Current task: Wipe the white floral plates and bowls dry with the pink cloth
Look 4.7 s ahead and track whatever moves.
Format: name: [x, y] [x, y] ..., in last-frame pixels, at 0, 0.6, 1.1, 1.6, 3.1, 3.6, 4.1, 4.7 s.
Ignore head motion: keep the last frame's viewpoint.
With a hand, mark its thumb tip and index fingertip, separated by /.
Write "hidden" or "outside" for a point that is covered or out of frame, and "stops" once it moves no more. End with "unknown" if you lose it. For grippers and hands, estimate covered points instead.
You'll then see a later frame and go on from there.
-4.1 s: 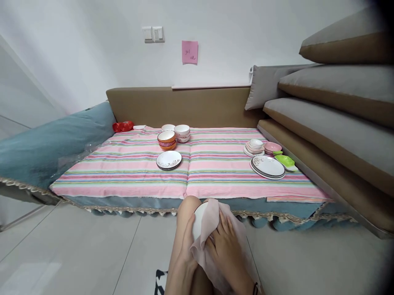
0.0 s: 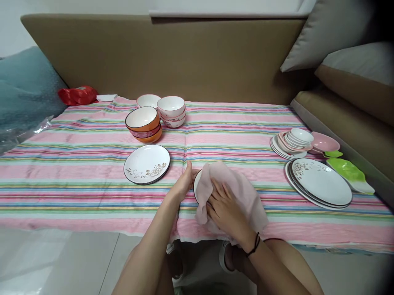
white floral plate: [214, 187] [213, 187] [212, 188] [213, 187] [205, 206] [202, 166] [210, 187] [209, 175]
pink cloth: [230, 198] [231, 198] [227, 197] [229, 198] [224, 209] [222, 200] [228, 202] [228, 200]
left hand: [194, 160]/[211, 173] [188, 159]/[200, 166] [190, 159]/[200, 165] [202, 166]/[205, 176] [210, 181]/[214, 181] [183, 155]/[189, 153] [207, 170]/[209, 163] [192, 162]/[187, 155]
right hand: [205, 203]/[198, 194] [207, 182]/[212, 174] [198, 199]/[194, 189] [206, 191]/[207, 183] [213, 178]/[218, 188] [214, 169]/[214, 168] [224, 169]/[224, 175] [223, 164]/[221, 169]

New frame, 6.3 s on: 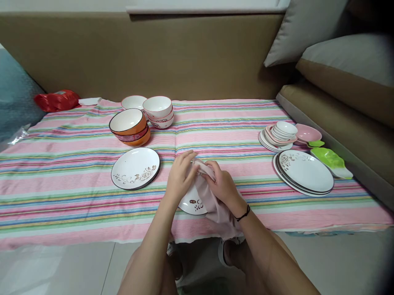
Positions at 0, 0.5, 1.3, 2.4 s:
left hand: [198, 165]/[199, 156] [185, 161]/[188, 169] [182, 167]/[183, 174] [184, 178]/[186, 186]
right hand: [204, 173]/[203, 165] [203, 177]/[205, 166] [209, 172]/[209, 174] [217, 175]/[217, 180]

